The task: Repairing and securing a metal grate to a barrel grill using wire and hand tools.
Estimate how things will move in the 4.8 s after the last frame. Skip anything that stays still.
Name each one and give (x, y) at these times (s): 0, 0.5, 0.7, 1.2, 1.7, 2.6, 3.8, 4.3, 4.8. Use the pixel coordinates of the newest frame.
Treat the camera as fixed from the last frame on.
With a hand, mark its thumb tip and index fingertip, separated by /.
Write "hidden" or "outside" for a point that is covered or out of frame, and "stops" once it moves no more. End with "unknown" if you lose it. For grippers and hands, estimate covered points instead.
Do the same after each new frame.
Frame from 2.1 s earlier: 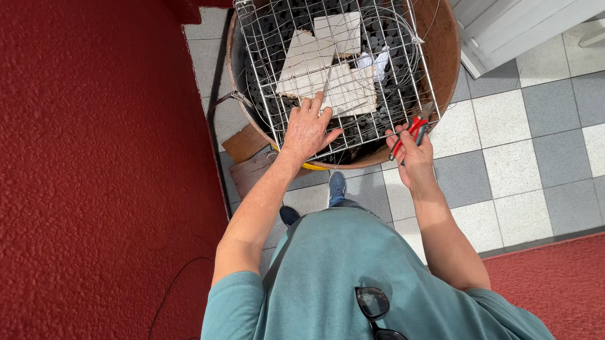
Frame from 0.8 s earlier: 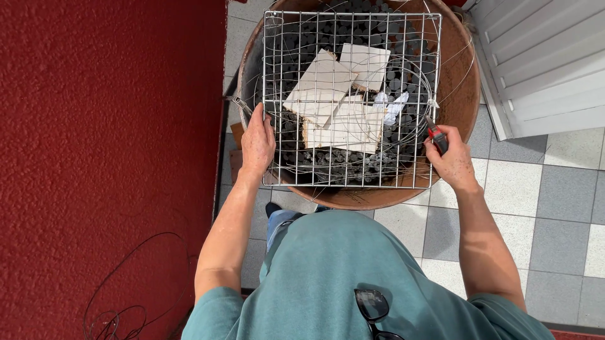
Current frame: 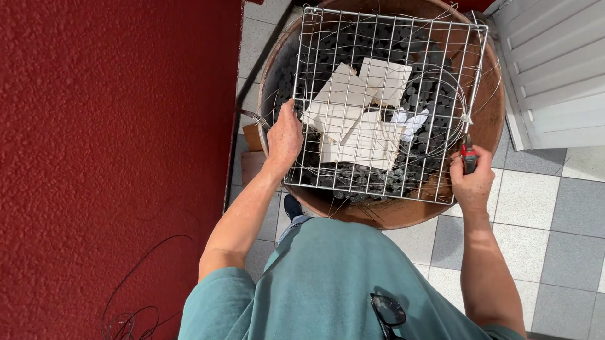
red and black cutting pliers: (468, 154) (458, 155) (457, 156) (456, 151) (463, 149) (458, 152) (462, 144) stops
square metal grate: (386, 108) (376, 115) (375, 117) (374, 113) (378, 110) (375, 109) stops
left hand: (295, 116)/(290, 102) (291, 129)/(284, 114) (291, 130)/(284, 115) (290, 121)/(284, 110) (295, 114)/(289, 108) (294, 114)/(291, 107) (292, 110)/(290, 118) stops
right hand: (458, 159)/(468, 150) (452, 163)/(460, 150) (451, 164)/(459, 152) (451, 161)/(461, 147) (457, 160)/(466, 148) (455, 163)/(462, 150) (442, 145)/(462, 143) (441, 147)/(463, 145) (446, 146)/(462, 146)

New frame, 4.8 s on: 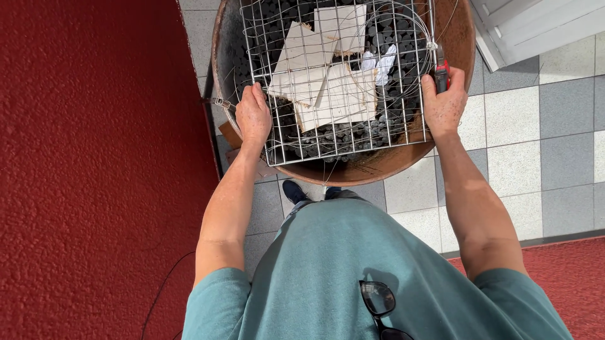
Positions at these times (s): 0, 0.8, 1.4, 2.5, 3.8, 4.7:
red and black cutting pliers: (441, 72) (442, 74) (443, 73) (461, 140) stops
left hand: (256, 84)/(260, 99) (258, 89)/(263, 104) (255, 87)/(261, 103) (256, 86)/(261, 101) (260, 85)/(266, 100) (254, 96)/(249, 94)
right hand: (425, 77)/(442, 72) (423, 82)/(442, 74) (432, 78)/(446, 73) (444, 141)/(449, 140) (446, 136)/(442, 136) (447, 134)/(445, 139)

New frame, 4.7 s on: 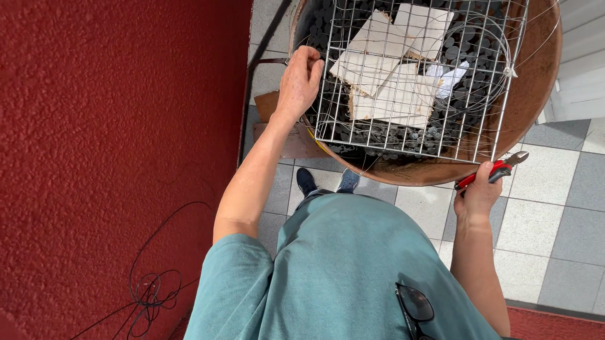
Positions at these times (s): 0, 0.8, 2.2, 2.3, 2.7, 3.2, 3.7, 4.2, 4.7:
red and black cutting pliers: (496, 170) (498, 170) (494, 170) (501, 171) (421, 114) (373, 83) stops
left hand: (320, 61)/(315, 58) (321, 144)/(314, 127) (317, 145)/(312, 127) (317, 144)/(313, 127) (315, 146)/(309, 128) (316, 146)/(310, 129) (358, 124)/(348, 94) (368, 124)/(363, 86) (370, 125)/(363, 88)
right hand: (488, 162)/(484, 167) (493, 162)/(489, 160) (486, 158)/(478, 163) (484, 156)/(488, 168) (418, 125)/(435, 105) (371, 100)/(388, 74) stops

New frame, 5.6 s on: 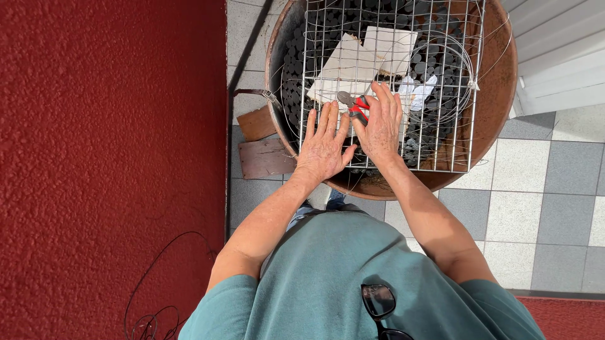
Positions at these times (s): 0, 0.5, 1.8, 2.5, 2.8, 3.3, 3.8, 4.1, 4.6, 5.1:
red and black cutting pliers: (356, 107) (459, 129) (428, 128) outside (600, 231) (494, 222) (452, 216) (439, 205) (443, 217) (441, 222)
coil of thin wire: (441, 78) (441, 78) (443, 85) outside (595, 195) (475, 196) (435, 205) (423, 199) (428, 214) (424, 217)
square metal grate: (391, 80) (390, 81) (390, 82) (390, 81) (389, 81) (392, 82) (394, 84) (394, 81) (390, 85) (386, 92)
left hand: (354, 146)/(344, 112) (354, 146)/(345, 114) (352, 148)/(343, 113) (353, 146)/(344, 115) (353, 146)/(344, 114) (371, 158)/(368, 118) (370, 157)/(366, 119) (370, 155)/(366, 118) (369, 157)/(364, 120) (339, 136)/(335, 116)
right hand: (353, 117)/(366, 97) (442, 127)/(451, 121) (437, 141)/(440, 120) outside (593, 213)/outside (479, 214)/(491, 217) (438, 214)/(447, 216) (428, 204)/(438, 206) (431, 218)/(443, 221) (429, 222)/(440, 226)

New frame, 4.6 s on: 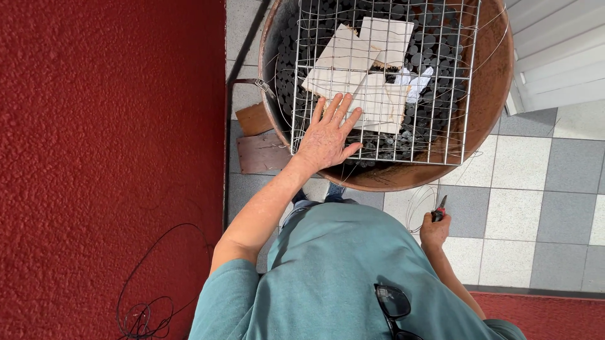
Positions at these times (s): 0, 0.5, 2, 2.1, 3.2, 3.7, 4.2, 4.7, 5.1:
red and black cutting pliers: (440, 212) (437, 216) (428, 228) (427, 226) (426, 220) stops
coil of thin wire: (424, 208) (420, 211) (413, 218) (412, 217) (409, 212) stops
left hand: (362, 146)/(358, 109) (331, 124)/(327, 104) (305, 100)/(288, 79) (305, 100)/(289, 80) (295, 97)/(289, 87) (293, 98)/(289, 95) (295, 94)/(292, 89) stops
right hand: (427, 212)/(439, 215) (425, 216)/(436, 220) (417, 229)/(429, 231) (417, 227)/(429, 230) (415, 221)/(427, 222) (415, 224)/(427, 226) stops

